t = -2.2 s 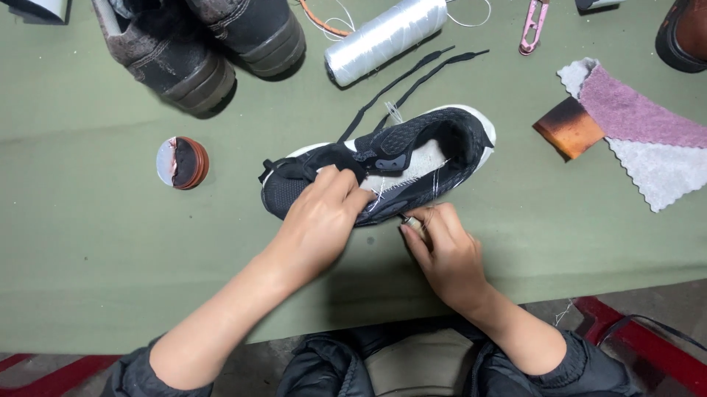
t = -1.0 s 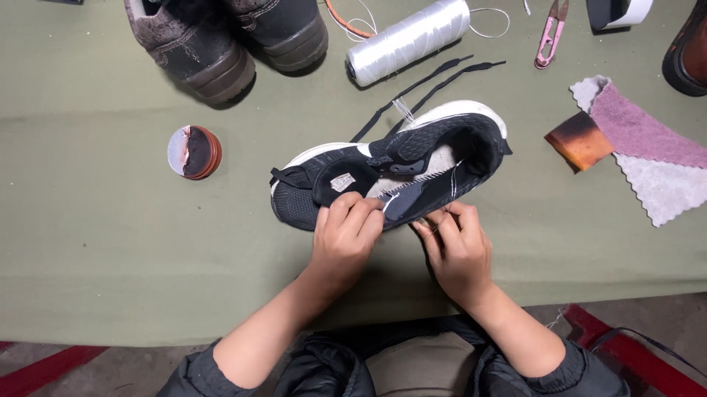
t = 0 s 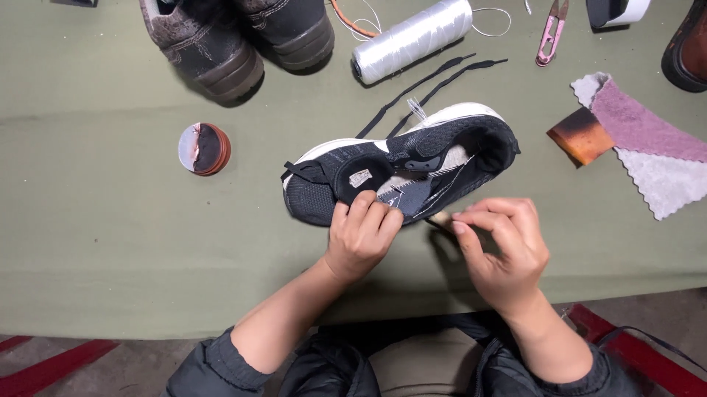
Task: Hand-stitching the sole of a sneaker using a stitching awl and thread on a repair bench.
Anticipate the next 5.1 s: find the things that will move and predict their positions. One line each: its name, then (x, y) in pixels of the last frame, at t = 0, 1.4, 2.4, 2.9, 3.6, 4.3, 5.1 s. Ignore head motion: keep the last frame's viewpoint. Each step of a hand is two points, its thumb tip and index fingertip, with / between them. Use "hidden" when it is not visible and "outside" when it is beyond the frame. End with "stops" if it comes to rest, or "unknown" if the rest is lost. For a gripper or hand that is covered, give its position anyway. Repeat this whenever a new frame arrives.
black sneaker with white sole: (401, 165) (404, 173) (408, 126) stops
stitching awl with wooden handle: (441, 219) hidden (438, 192) (450, 200) (443, 201) stops
length of white stitching thread: (394, 200) (400, 199) (420, 186) stops
left hand: (390, 201)/(389, 216) (400, 210)/(392, 218) (416, 161)/(406, 167) (408, 152)/(400, 171) stops
right hand: (454, 218)/(455, 215) (406, 240)/(410, 220) (431, 196)/(439, 181) (444, 204)/(451, 192) (443, 212)/(450, 201) (445, 215)/(450, 211) (444, 217)/(452, 210)

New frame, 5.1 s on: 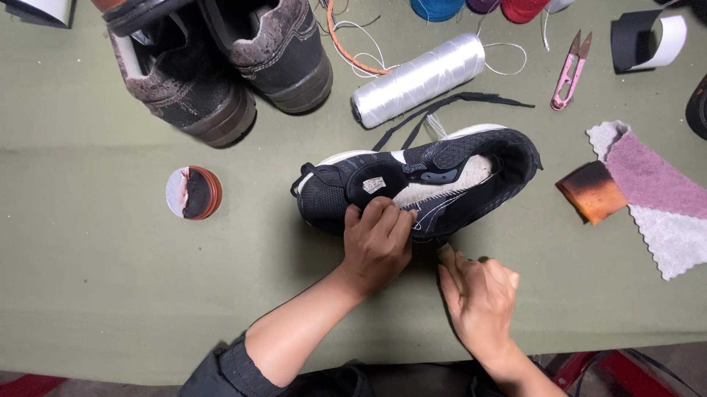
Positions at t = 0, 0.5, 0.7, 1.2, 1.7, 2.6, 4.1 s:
left hand: (410, 210)/(399, 231) (411, 211)/(401, 231) (410, 211)/(400, 232) (410, 212)/(398, 233) (401, 215)/(401, 230) (404, 216)/(407, 215) (423, 205)/(405, 203)
right hand: (446, 266)/(455, 261) (457, 268)/(459, 265) (461, 269)/(460, 270) (457, 272)/(464, 273) (459, 275)/(465, 272) (442, 269)/(440, 244) (449, 273)/(446, 251)

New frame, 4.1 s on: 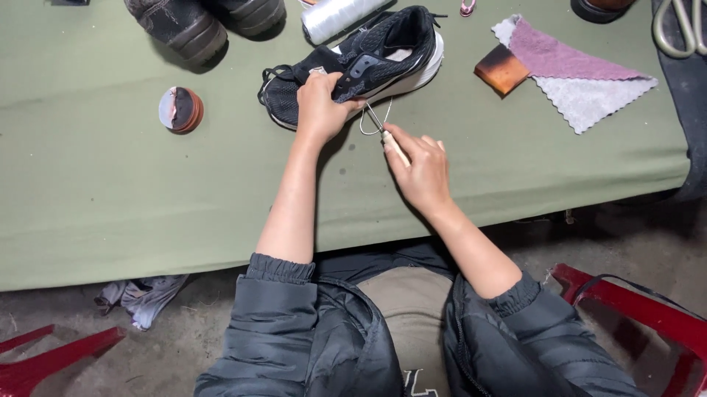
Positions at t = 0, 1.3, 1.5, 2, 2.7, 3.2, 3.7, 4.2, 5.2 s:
stitching awl with wooden handle: (390, 140) (397, 134) (395, 136) (394, 137) (380, 124) (389, 135) stops
left hand: (365, 100)/(349, 99) (364, 103)/(350, 80) (365, 103)/(351, 81) (364, 105)/(350, 83) (359, 113)/(344, 78) (363, 108)/(346, 76) (358, 107)/(345, 82) stops
right hand: (389, 145)/(384, 127) (393, 150)/(409, 145) (392, 147)/(407, 148) (399, 146)/(411, 148) (381, 144)/(381, 122) (390, 139)/(383, 121) (393, 141)/(394, 123) (393, 141)/(391, 124) (389, 142)/(386, 126)

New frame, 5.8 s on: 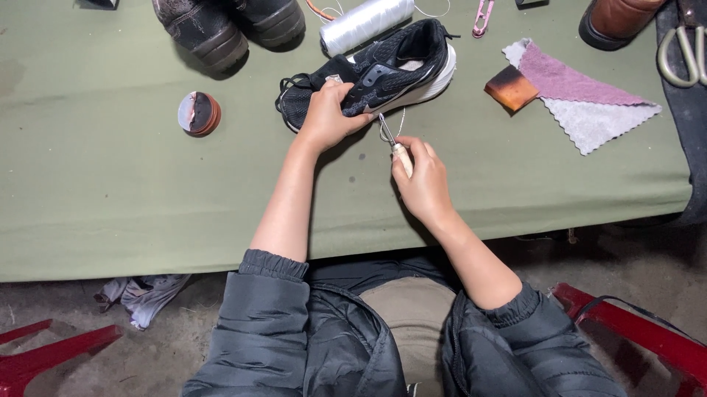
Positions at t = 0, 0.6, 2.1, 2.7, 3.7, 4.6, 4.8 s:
stitching awl with wooden handle: (400, 152) (400, 152) (489, 133) (455, 116) (471, 107) stops
length of white stitching thread: (387, 137) (386, 135) (413, 122) (413, 122) (390, 116) (394, 106) (395, 111)
left hand: (369, 119)/(360, 98) (369, 118)/(361, 98) (369, 120)/(355, 89) (359, 81)/(361, 77) (349, 81)/(355, 74) (369, 70)/(362, 72) (364, 67)/(360, 75)
right hand: (397, 159)/(397, 140) (398, 161)/(398, 143) (484, 138)/(493, 125) (452, 134)/(465, 96) (396, 121)/(400, 123) (403, 96)/(404, 101) (410, 99)/(409, 105)

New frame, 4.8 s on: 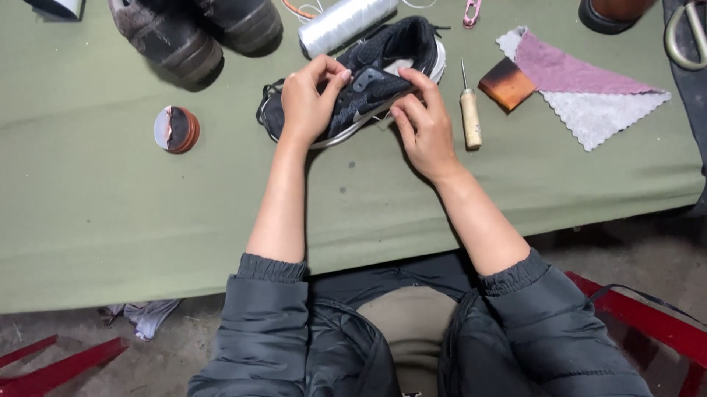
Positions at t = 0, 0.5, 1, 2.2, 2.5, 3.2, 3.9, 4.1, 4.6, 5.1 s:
black sneaker with white sole: (357, 84) (356, 85) (356, 84) (353, 84) (359, 91) (364, 98) (361, 103) (361, 103) (360, 100) (366, 109)
length of white stitching thread: (382, 119) (383, 119) (391, 111) (381, 134) (385, 142) (395, 162) (394, 189) stops
left hand: (346, 72)/(343, 81) (343, 71)/(341, 80) (344, 72)/(343, 82) (353, 113)/(350, 114) (359, 125)/(355, 134) (363, 125)/(360, 134) (359, 131)/(355, 149) (358, 134)/(355, 151) (367, 136)/(357, 151) (366, 140)/(360, 156)
right hand: (397, 105)/(397, 111) (399, 108)/(401, 118) (405, 104)/(402, 114) (389, 128)/(387, 131) (389, 148)/(388, 150) (401, 164)/(403, 167) (390, 125)/(384, 124) (394, 128)/(388, 127) (442, 112)/(433, 107) (400, 130)/(404, 133)

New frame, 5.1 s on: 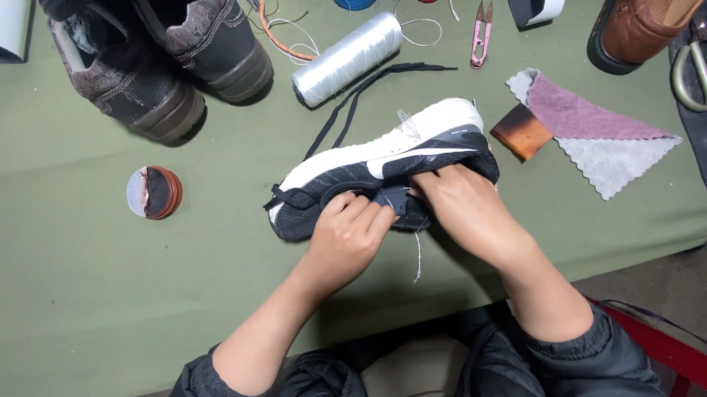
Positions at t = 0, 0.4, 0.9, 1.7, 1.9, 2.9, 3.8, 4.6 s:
black sneaker with white sole: (383, 171) (382, 169) (382, 170) (357, 143) (353, 140) (355, 139) (346, 143) (348, 144)
stitching awl with wooden handle: (496, 168) (496, 168) (496, 168) (496, 168) (496, 168) (558, 150) (424, 217) (424, 220)
left hand: (390, 214)/(380, 226) (388, 204)/(374, 227) (392, 205)/(375, 223) (357, 176)/(355, 181) (341, 158)/(337, 163) (379, 181)/(364, 152) (349, 164)/(348, 150) (351, 164)/(349, 150)
right hand: (420, 190)/(423, 192) (521, 221)/(536, 224) (526, 217)/(528, 193) (439, 203)/(443, 188) (473, 183)/(496, 156) (542, 172)/(559, 144) (423, 221)/(419, 200) (410, 215)/(404, 203)

